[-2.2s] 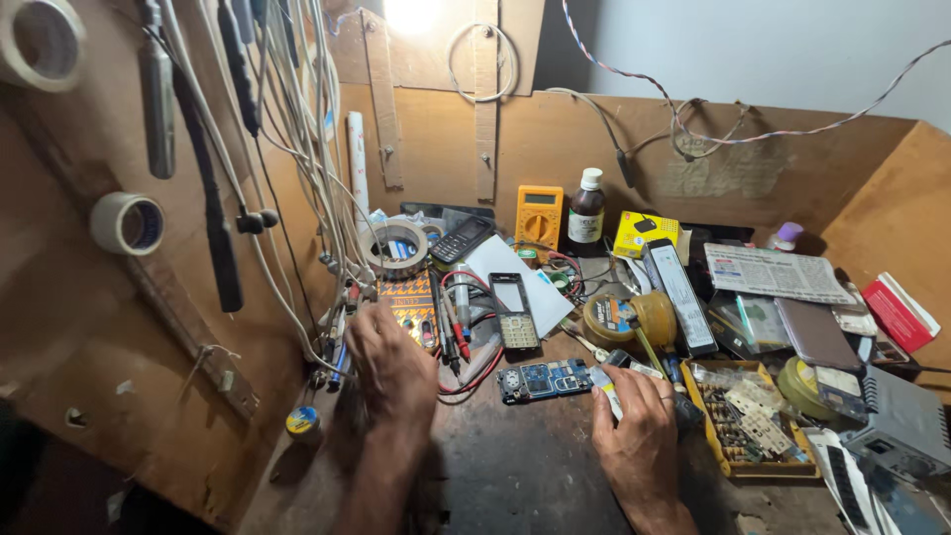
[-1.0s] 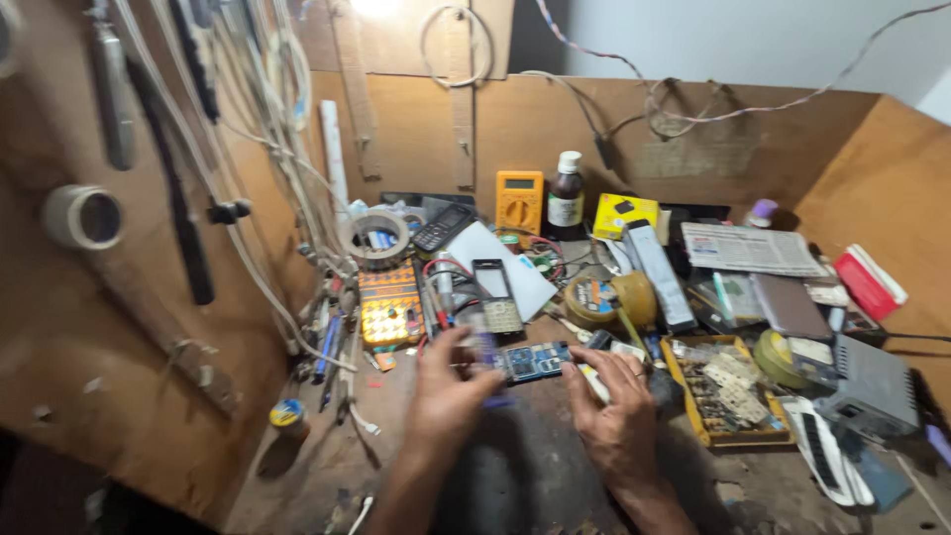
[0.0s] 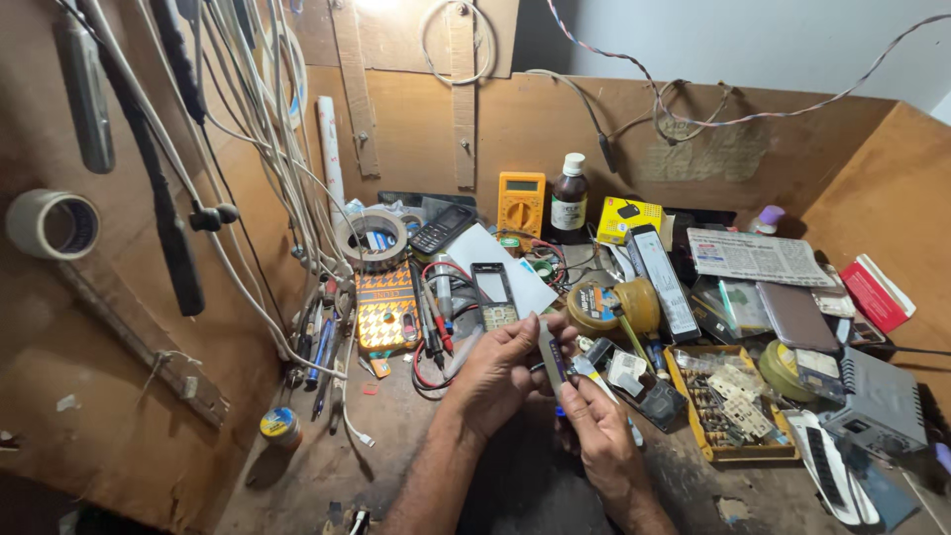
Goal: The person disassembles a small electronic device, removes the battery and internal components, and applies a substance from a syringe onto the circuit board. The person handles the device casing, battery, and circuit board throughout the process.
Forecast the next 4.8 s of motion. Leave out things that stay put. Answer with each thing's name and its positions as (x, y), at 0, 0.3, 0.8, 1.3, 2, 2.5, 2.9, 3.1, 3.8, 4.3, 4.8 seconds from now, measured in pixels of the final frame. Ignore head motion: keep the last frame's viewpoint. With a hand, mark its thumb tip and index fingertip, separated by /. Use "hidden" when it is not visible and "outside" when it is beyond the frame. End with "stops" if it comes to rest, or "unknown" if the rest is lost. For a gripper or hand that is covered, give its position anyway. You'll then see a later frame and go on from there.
purple flux syringe with blue cap: (551, 369) (548, 365) (546, 365) (535, 362) (526, 370) (533, 369) (532, 371) (527, 373) (520, 384) (519, 385) (513, 380)
left hand: (530, 317)/(560, 320) (530, 319)/(553, 327) (518, 318)/(537, 317) (500, 317)/(519, 315) (481, 332)/(501, 329) (490, 335)/(508, 329) (483, 336)/(501, 330) (479, 336)/(499, 330) (482, 336)/(489, 336) (482, 336)/(486, 344) (472, 334)/(485, 349)
right hand: (566, 391)/(545, 393) (561, 389)/(552, 398) (593, 384)/(558, 376) (546, 406)/(560, 384) (551, 412)/(556, 388) (556, 407)/(570, 396) (551, 407)/(567, 401) (547, 411)/(561, 409) (534, 421)/(558, 388) (546, 413)/(547, 396) (532, 426)/(552, 379)

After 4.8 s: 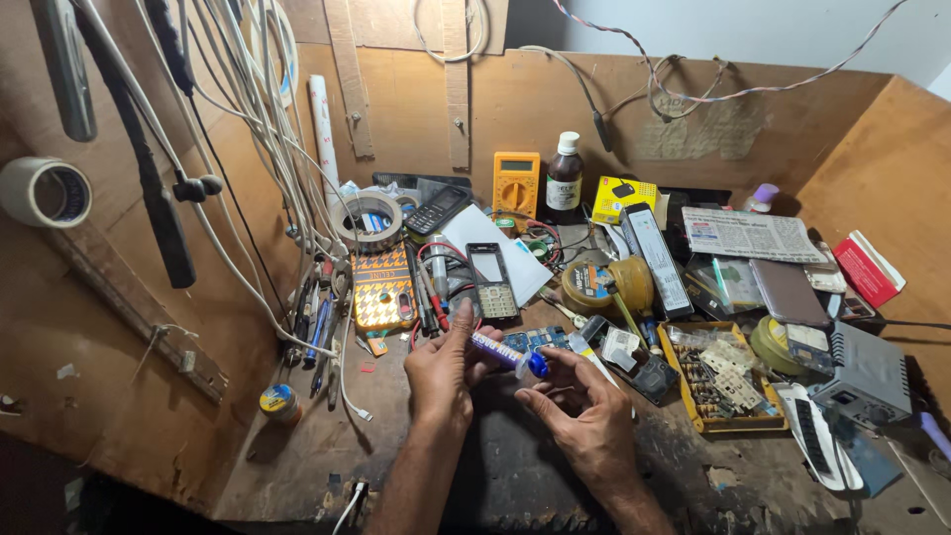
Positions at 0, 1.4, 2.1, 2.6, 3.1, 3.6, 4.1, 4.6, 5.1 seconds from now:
purple flux syringe with blue cap: (504, 354) (533, 349) (556, 351) (555, 359) (556, 365) (556, 366) stops
small gray syringe tip cap: hidden (512, 316) (565, 314) (562, 320) hidden hidden hidden (467, 335) (408, 392)
left hand: (463, 309)/(477, 325) (497, 308)/(516, 304) (561, 307)/(579, 314) (555, 315)/(562, 315) (557, 328)/(558, 302) (551, 325)/(561, 307) (550, 331)/(564, 314) (476, 336)/(465, 332) (347, 352)/(355, 338)
right hand: (522, 397)/(542, 352) (539, 381)/(544, 366) (551, 369)/(537, 370) (546, 374)/(538, 370) (540, 377)/(542, 380) (542, 374)/(541, 375) (542, 375)/(541, 376) (541, 375)/(537, 377) (537, 376)/(532, 380)

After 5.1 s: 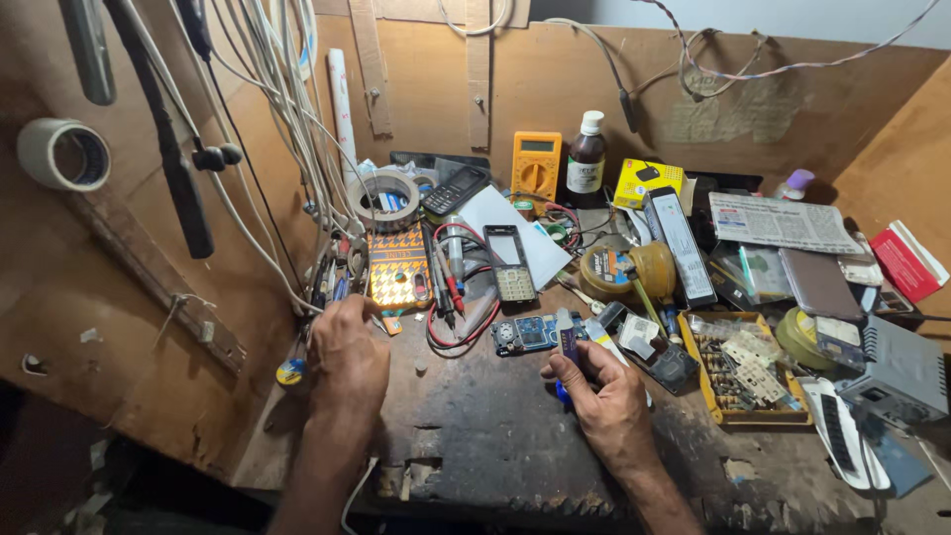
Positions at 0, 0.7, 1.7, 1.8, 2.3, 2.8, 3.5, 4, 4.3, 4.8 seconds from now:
left hand: (363, 329)/(371, 315) (377, 319)/(364, 305) (544, 291)/(545, 291) (549, 289)/(548, 293) (545, 295)/(550, 295) (550, 295)/(554, 286) (544, 292)/(544, 288) (549, 295)/(547, 288) (549, 296)/(549, 291) (552, 296)/(551, 301)
right hand: (554, 360)/(548, 364) (560, 359)/(555, 357) (562, 354)/(557, 356) (569, 351)/(567, 343) stops

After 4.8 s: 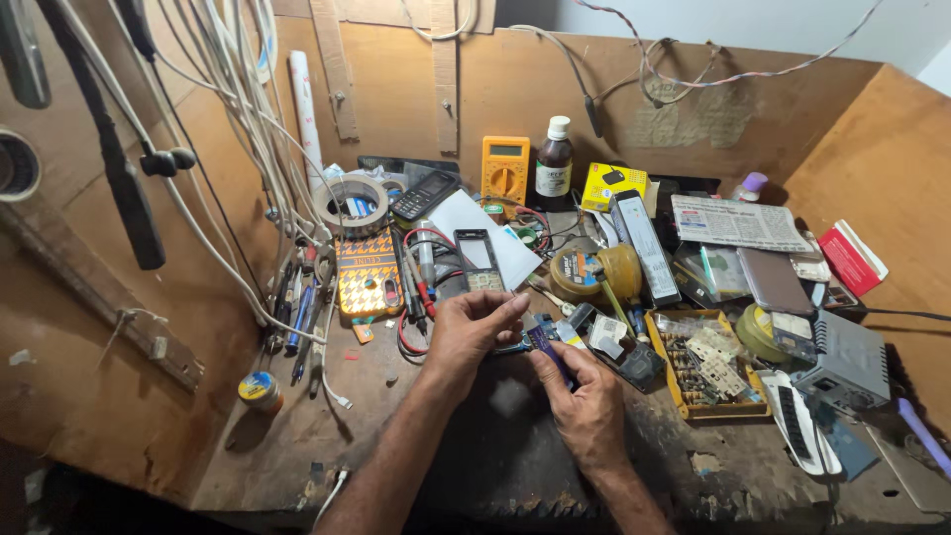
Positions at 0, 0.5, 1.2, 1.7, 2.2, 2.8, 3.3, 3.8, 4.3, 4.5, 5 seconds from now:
purple flux syringe with blue cap: (544, 349) (543, 349) (542, 351) (540, 356) (542, 354) (561, 358) (558, 369) (554, 376) (547, 360) (542, 367) (544, 369)
left hand: (521, 300)/(521, 305) (519, 305)/(522, 310) (516, 304)/(517, 315) (518, 304)/(525, 313) (539, 329)/(540, 330) (530, 331)/(542, 341) (539, 342)/(548, 354) (539, 346)/(549, 361) (531, 346)/(539, 355) (524, 345)/(534, 352) (522, 349)/(531, 349)
right hand: (537, 356)/(542, 344) (536, 359)/(538, 350) (535, 361)/(537, 353) (536, 361)/(528, 373) (540, 351)/(528, 364) (631, 349)/(578, 343) (619, 363)/(600, 351) (689, 322)/(684, 319) (638, 308)/(643, 307) (599, 295)/(601, 292) (450, 308)/(447, 303)

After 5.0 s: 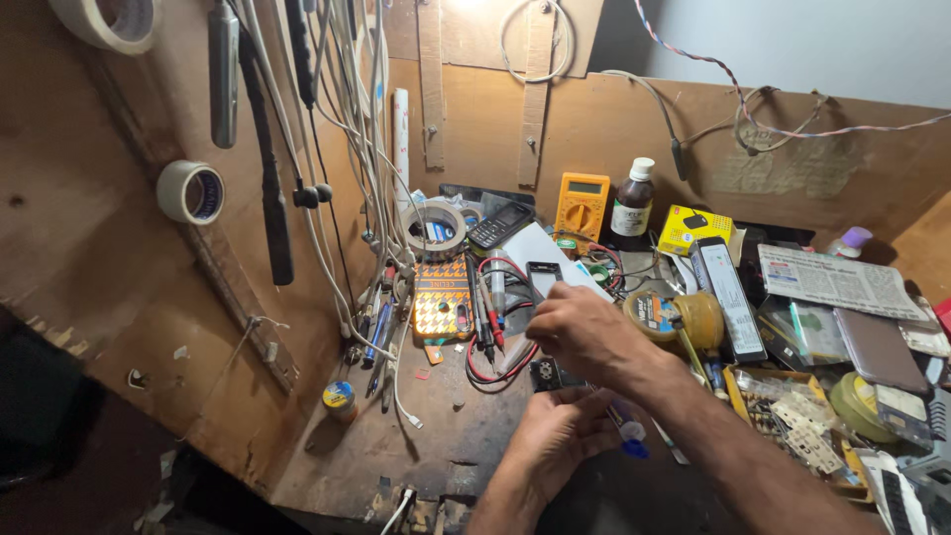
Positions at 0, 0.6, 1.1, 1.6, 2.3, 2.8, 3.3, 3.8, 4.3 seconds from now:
purple flux syringe with blue cap: (624, 419) (619, 418) (623, 421) (615, 411) (559, 396) (549, 387) (541, 384) (510, 350) (562, 370)
clear gray syringe plunger: (516, 352) (511, 350) (533, 279) (675, 377) hidden hidden (586, 356) (602, 341) (662, 347)
blue phone circuit board: (556, 373) (556, 373) (556, 373) (556, 373) (556, 373) (556, 373) (568, 365) (575, 352) (595, 355)
phone front casing with keypad: (547, 282) (547, 282) (547, 282) (547, 282) (547, 282) (559, 270) stops
left hand: (602, 395)/(611, 395) (606, 394)/(615, 405) (603, 396)/(615, 406) (595, 389)/(608, 396) (540, 377)/(551, 375) (535, 371)/(544, 365) (520, 368)/(535, 365) (491, 336)/(500, 338) (547, 351)/(567, 358)
right hand: (534, 345)/(531, 338) (523, 344)/(517, 344) (521, 292)/(529, 282) (675, 395)/(664, 374) (560, 354)/(603, 343) (548, 308)/(589, 309) (577, 389)/(579, 342) (587, 374)/(593, 332) (629, 353)/(627, 348)

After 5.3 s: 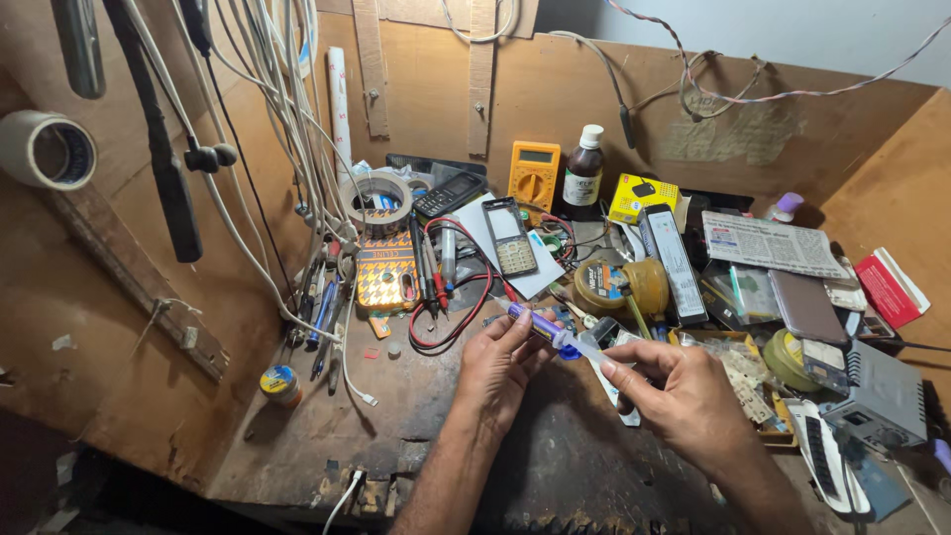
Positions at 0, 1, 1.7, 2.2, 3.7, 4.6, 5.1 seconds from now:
purple flux syringe with blue cap: (545, 328) (547, 329) (556, 335) (569, 344) (577, 349) (567, 350) (568, 354)
clear gray syringe plunger: (606, 364) (633, 344) (648, 337) (640, 371) (641, 389) (620, 386) (618, 388)
left hand: (523, 313)/(537, 313) (523, 316)/(536, 313) (533, 319)/(544, 317) (547, 327)/(563, 330) (552, 333)/(573, 332) (550, 337)/(554, 310) (556, 342)/(558, 315)
right hand: (604, 366)/(601, 364) (625, 350)/(626, 338) (674, 331)/(660, 328) (642, 376)/(627, 357) (621, 382)/(632, 375) (611, 375)/(599, 352) (588, 393)/(592, 352)

